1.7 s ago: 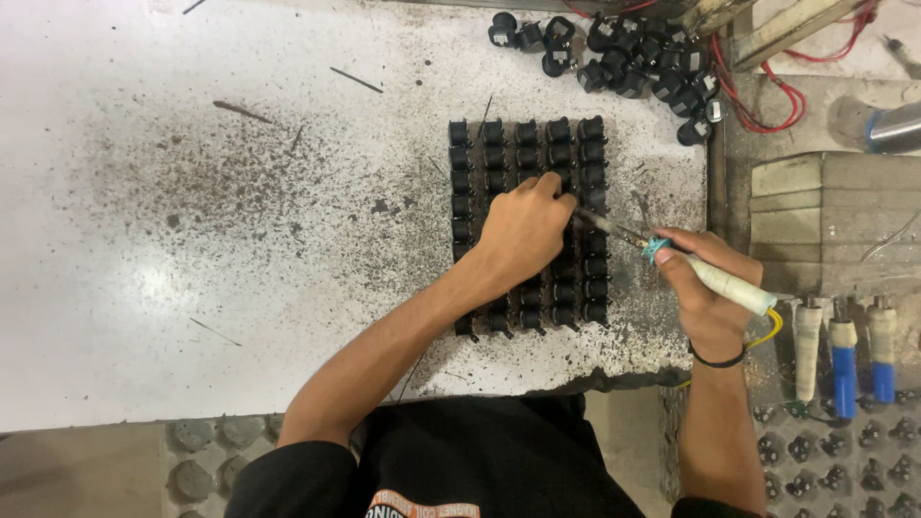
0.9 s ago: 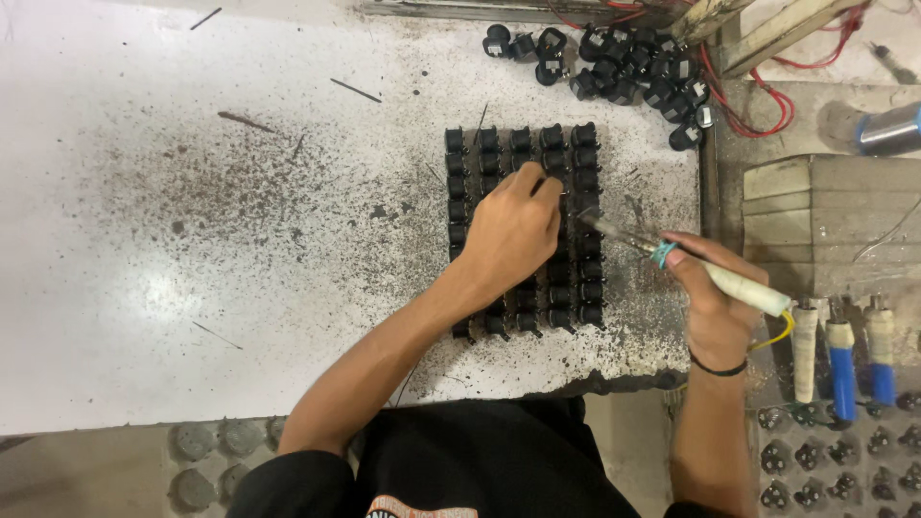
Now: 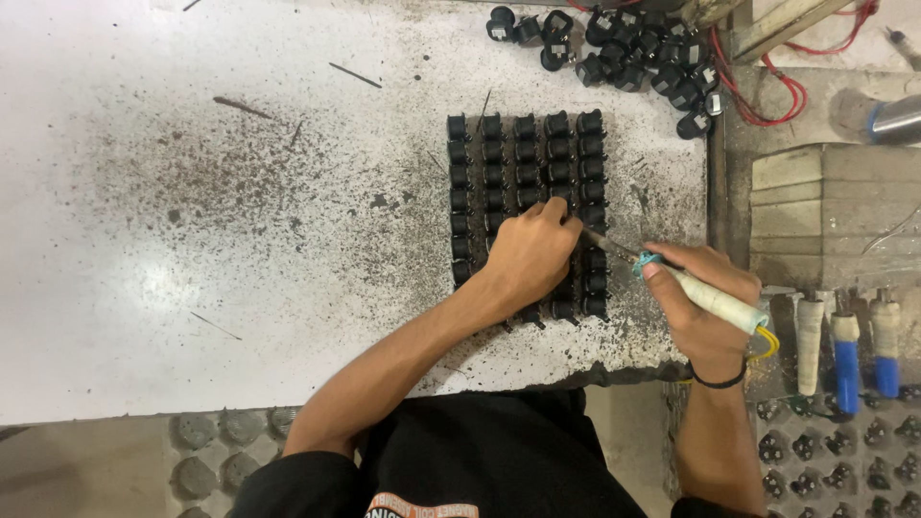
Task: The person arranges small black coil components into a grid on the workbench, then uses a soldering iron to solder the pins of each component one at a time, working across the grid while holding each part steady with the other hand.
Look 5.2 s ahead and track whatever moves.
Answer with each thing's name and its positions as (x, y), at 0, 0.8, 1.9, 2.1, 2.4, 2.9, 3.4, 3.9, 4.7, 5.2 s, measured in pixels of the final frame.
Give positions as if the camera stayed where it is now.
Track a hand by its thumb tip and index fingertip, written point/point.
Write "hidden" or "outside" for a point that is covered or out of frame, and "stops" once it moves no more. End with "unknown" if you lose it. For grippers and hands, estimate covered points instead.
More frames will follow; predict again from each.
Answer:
soldering iron with teal collar and yellow cord: (679, 282) (690, 324) (695, 329) (695, 348) (688, 346) (680, 341) (694, 370) (683, 379) (688, 376) (686, 413)
left hand: (555, 246)/(563, 231) (552, 257)/(559, 250) (553, 263)/(558, 252) (554, 280)/(560, 275) (553, 287)/(563, 277) (563, 290)/(567, 277) (546, 308)/(554, 295) (552, 318)/(560, 304) (564, 306)/(569, 298) (549, 341)/(558, 326)
right hand: (646, 263)/(654, 242) (670, 310)/(670, 289) (676, 314)/(676, 290) (676, 336)/(675, 312) (666, 331)/(666, 305) (651, 324)/(656, 299) (675, 349)/(671, 325) (662, 360)/(665, 334) (662, 360)/(669, 335) (666, 398)/(668, 373)

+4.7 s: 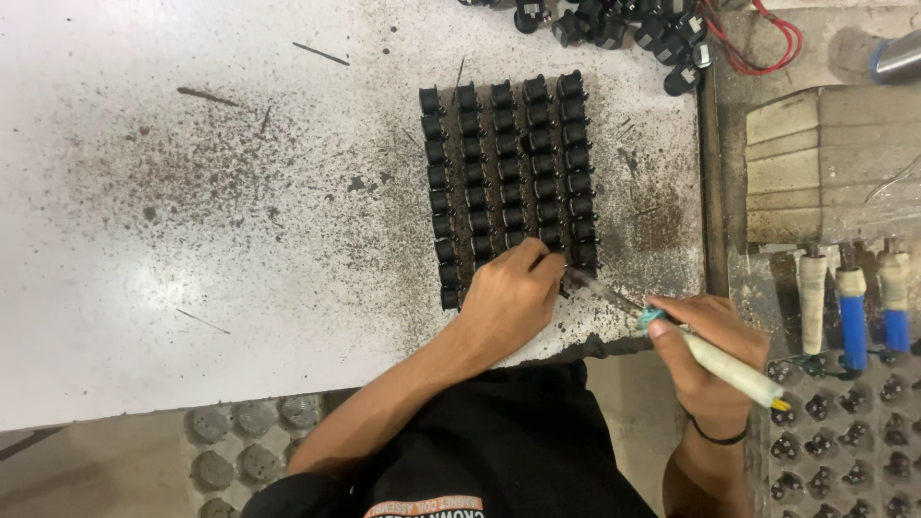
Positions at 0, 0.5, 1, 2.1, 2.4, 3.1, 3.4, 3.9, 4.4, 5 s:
soldering iron with teal collar and yellow cord: (681, 338) (682, 376) (671, 370) (656, 382) (651, 376) (640, 374) (673, 356) (656, 351) (635, 353) (663, 327)
short piece of solder wire: hidden hidden hidden hidden hidden hidden (522, 266) hidden hidden (533, 236)
left hand: (551, 276)/(556, 267) (539, 313)/(548, 297) (547, 314)/(553, 303) (512, 320)/(520, 304) (516, 325)/(523, 306) (530, 320)/(531, 304) (505, 296)/(509, 272) (519, 304)/(525, 282) (525, 307)/(529, 286) (497, 270)/(517, 238)
right hand: (653, 323)/(659, 298) (660, 363)/(662, 337) (646, 354)/(650, 328) (634, 368)/(634, 338) (625, 362)/(629, 333) (605, 350)/(613, 327) (647, 337)/(642, 310) (628, 334)/(630, 305) (603, 330)/(609, 305) (645, 312)/(638, 286)

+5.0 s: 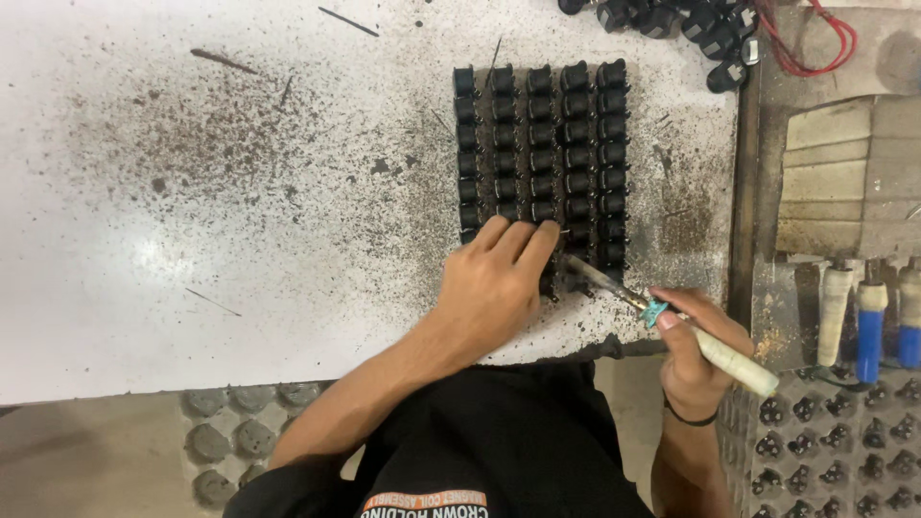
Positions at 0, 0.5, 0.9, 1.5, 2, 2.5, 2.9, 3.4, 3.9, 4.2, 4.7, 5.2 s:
soldering iron with teal collar and yellow cord: (685, 331) (675, 322) (659, 322) (689, 303) (683, 292) (657, 291) (681, 287) (809, 386) (810, 321) stops
white-handled soldering iron with green cord: (835, 296) (835, 296) (835, 296) (835, 296) (835, 296) (835, 296) (835, 296) (835, 296) (835, 296) (822, 290) (719, 365) (649, 323)
short piece of solder wire: (564, 232) (565, 220) (566, 211) (567, 197) hidden hidden hidden hidden (594, 355) (641, 388) (673, 401) (669, 360)
left hand: (522, 264)/(548, 233) (538, 285)/(547, 260) (545, 278)/(549, 259) (528, 231)/(552, 205) (536, 247)/(543, 233) (544, 250)/(548, 232) (541, 224)/(539, 216) (547, 250)/(552, 242) (583, 359)/(595, 352) (617, 388)/(633, 381) (661, 399)/(674, 395) (650, 357)/(669, 351)
right hand: (668, 315)/(661, 288) (650, 305)/(651, 278) (627, 298)/(634, 276) (670, 285)/(664, 263) (657, 272)/(657, 256) (624, 267)/(634, 245) (654, 267)/(660, 244) (833, 402)/(807, 366) (781, 332)/(806, 325) (802, 319)/(829, 316) (716, 391)/(732, 380) (642, 342)/(674, 299)

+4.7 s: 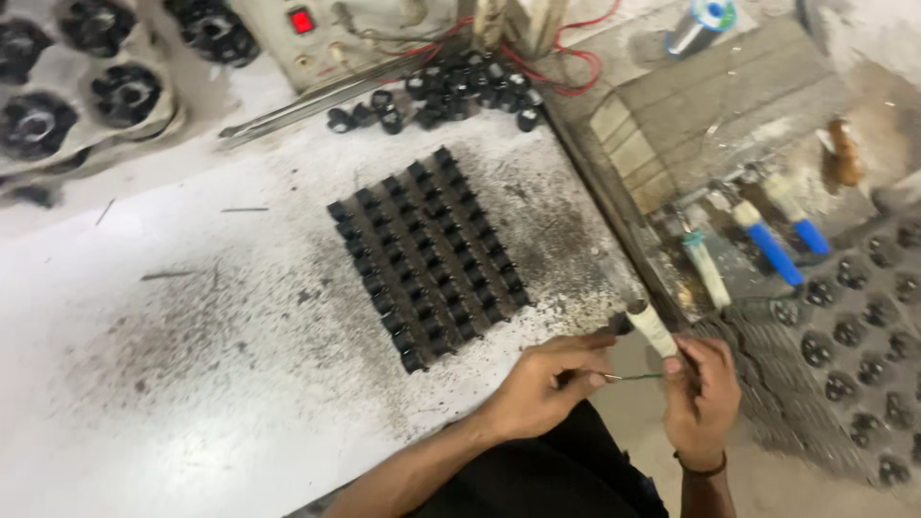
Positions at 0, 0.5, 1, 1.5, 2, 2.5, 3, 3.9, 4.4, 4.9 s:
white-handled soldering iron with green cord: (652, 329) (569, 321) (544, 282) (522, 276) (555, 286) (549, 292) (537, 287) (535, 251) (504, 243) (532, 227)
short piece of solder wire: (610, 377) (583, 343) (443, 261) (444, 261) (445, 262) (446, 262) (444, 254) (442, 240) (438, 232) (435, 223)
left hand: (599, 380)/(609, 372) (567, 348)/(581, 336) (427, 286)/(434, 258) (445, 289)/(447, 264) (429, 288)/(429, 265) (435, 291)/(435, 265) (417, 286)/(416, 267) (425, 264)/(430, 246) (446, 264)/(446, 247) (403, 235)/(410, 230)
right hand: (668, 353)/(678, 337) (578, 340)/(587, 293) (546, 284)/(540, 264) (520, 279)/(516, 254) (561, 283)/(558, 269) (551, 292)/(546, 272) (537, 287)/(531, 266) (536, 250)/(539, 238) (499, 243)/(500, 229) (532, 224)/(530, 214)

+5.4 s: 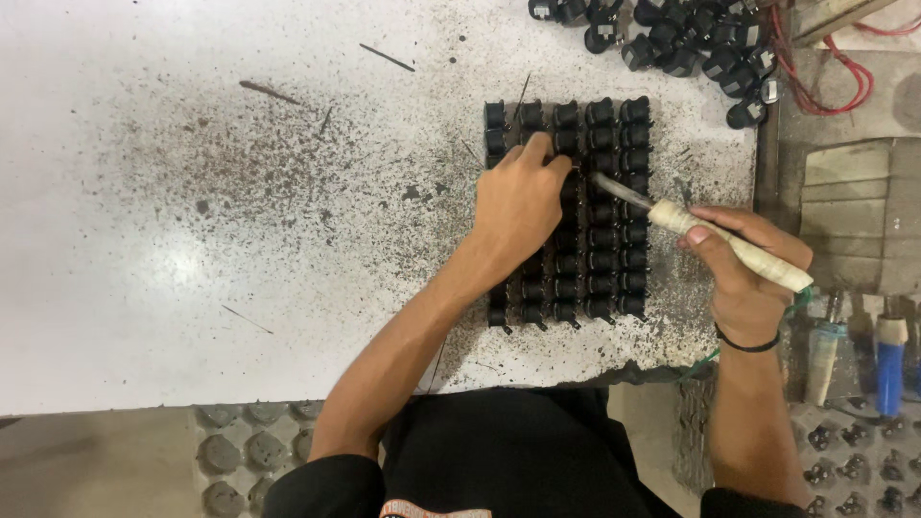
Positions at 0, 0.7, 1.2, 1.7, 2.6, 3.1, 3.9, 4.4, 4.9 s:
white-handled soldering iron with green cord: (696, 232) (676, 214) (695, 205) (690, 196) (691, 171) (690, 164) (688, 165) (659, 158) (648, 142)
left hand: (543, 186)/(557, 173) (564, 188)/(570, 171) (551, 96)/(579, 66) (554, 167)/(565, 154) (551, 66)/(585, 36) (558, 140)/(568, 129) (515, 108)/(524, 97) (518, 144)/(527, 130) (539, 134)/(544, 113)
right hand: (697, 227)/(700, 217) (666, 216)/(672, 196) (698, 202)/(700, 182) (684, 193)/(689, 175) (689, 169)/(692, 152) (682, 162)/(685, 145) (686, 158)/(687, 141) (653, 155)/(653, 136) (637, 142)/(643, 121)

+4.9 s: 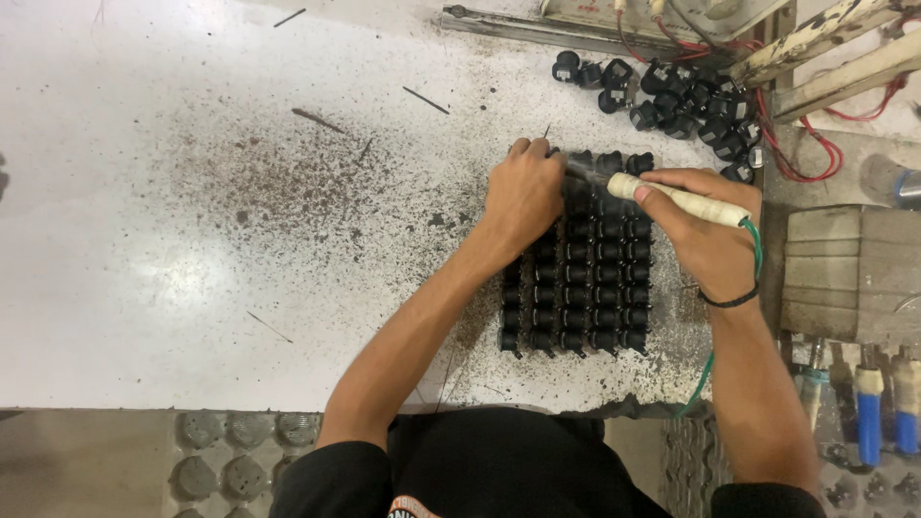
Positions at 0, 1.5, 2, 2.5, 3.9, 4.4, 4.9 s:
white-handled soldering iron with green cord: (652, 194) (669, 224) (659, 266) (648, 253) (641, 285) (660, 315) (650, 317)
short piece of solder wire: hidden hidden (555, 213) hidden hidden (554, 244) (561, 258)
left hand: (550, 180)/(556, 163) (534, 195)/(541, 180) (527, 230)/(537, 215) (546, 228)/(557, 209) (543, 254)/(555, 234) (527, 256)/(537, 239) (536, 275)/(543, 263)
right hand: (642, 194)/(648, 176) (662, 223)/(664, 208) (653, 264)/(659, 244) (638, 249)/(647, 231) (632, 279)/(639, 263) (657, 310)/(660, 292) (643, 314)/(651, 294)

